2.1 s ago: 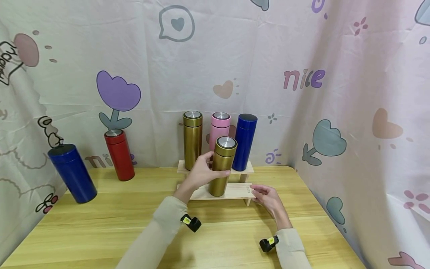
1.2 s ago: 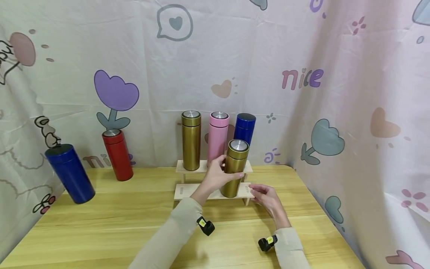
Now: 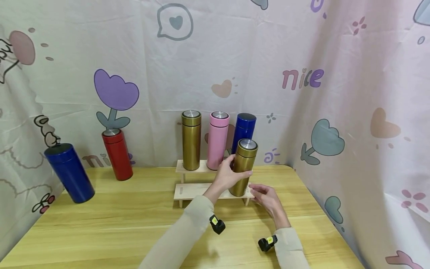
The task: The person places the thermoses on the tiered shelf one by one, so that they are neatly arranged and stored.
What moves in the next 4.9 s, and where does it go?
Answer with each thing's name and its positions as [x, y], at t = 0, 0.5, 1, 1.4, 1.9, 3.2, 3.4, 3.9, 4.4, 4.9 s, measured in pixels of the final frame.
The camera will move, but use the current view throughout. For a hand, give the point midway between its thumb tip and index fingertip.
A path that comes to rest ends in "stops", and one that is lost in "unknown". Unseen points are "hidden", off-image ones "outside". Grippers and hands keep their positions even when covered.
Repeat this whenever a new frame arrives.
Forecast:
left hand: [242, 164] [241, 164] [242, 165] [241, 165] [240, 166] [189, 173] [170, 169] [120, 160] [77, 164] [56, 176]

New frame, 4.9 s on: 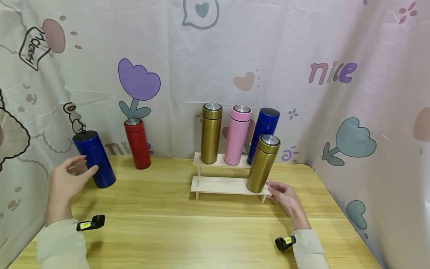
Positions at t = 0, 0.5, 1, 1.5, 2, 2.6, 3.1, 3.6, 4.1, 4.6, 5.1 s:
blue thermos: [95, 159] [95, 159] [95, 159] [97, 159] [107, 156] [117, 155] [125, 157] [134, 156] [141, 156] [154, 157] [178, 159]
left hand: [83, 162] [81, 160] [86, 160] [88, 160] [99, 156] [108, 155] [117, 156] [125, 154] [132, 155] [146, 157] [170, 158]

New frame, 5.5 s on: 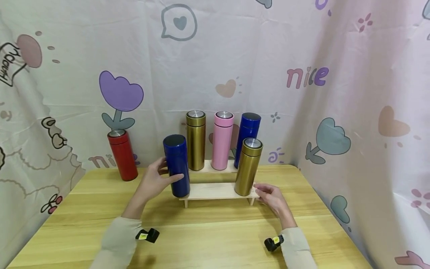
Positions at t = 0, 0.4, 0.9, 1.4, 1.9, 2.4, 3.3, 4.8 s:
blue thermos: [177, 166] [192, 166] [203, 167] [212, 168] [216, 169] [219, 169] [222, 168] [223, 168]
left hand: [171, 166] [187, 166] [198, 168] [207, 168] [211, 169] [213, 169] [217, 168] [218, 169]

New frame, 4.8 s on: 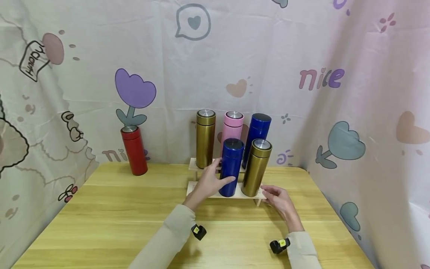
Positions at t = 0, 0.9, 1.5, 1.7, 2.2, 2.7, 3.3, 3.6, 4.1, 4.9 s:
left hand: [226, 168] [225, 168] [225, 167] [224, 168] [222, 170] [187, 167] [153, 162] [144, 162] [128, 158] [122, 155]

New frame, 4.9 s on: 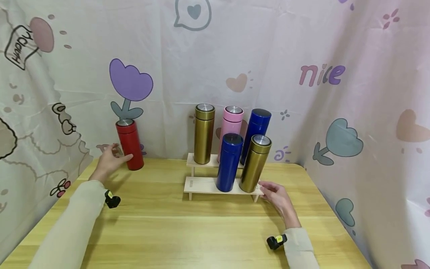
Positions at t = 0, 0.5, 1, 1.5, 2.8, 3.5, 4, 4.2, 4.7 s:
red thermos: [130, 144] [130, 145] [132, 144] [133, 145] [146, 148] [157, 151] [168, 154] [173, 154] [183, 155]
left hand: [118, 149] [118, 150] [125, 147] [125, 147] [142, 152] [153, 156] [165, 158] [169, 159] [178, 161]

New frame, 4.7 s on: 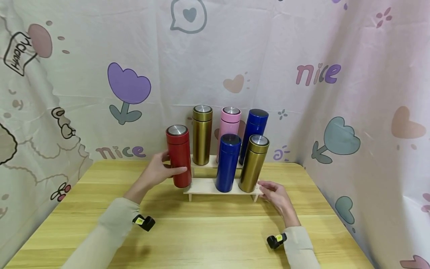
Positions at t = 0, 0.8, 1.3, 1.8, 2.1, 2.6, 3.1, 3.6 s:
red thermos: [180, 156] [191, 157] [197, 159] [199, 161] stops
left hand: [177, 162] [188, 161] [193, 163] [197, 165] stops

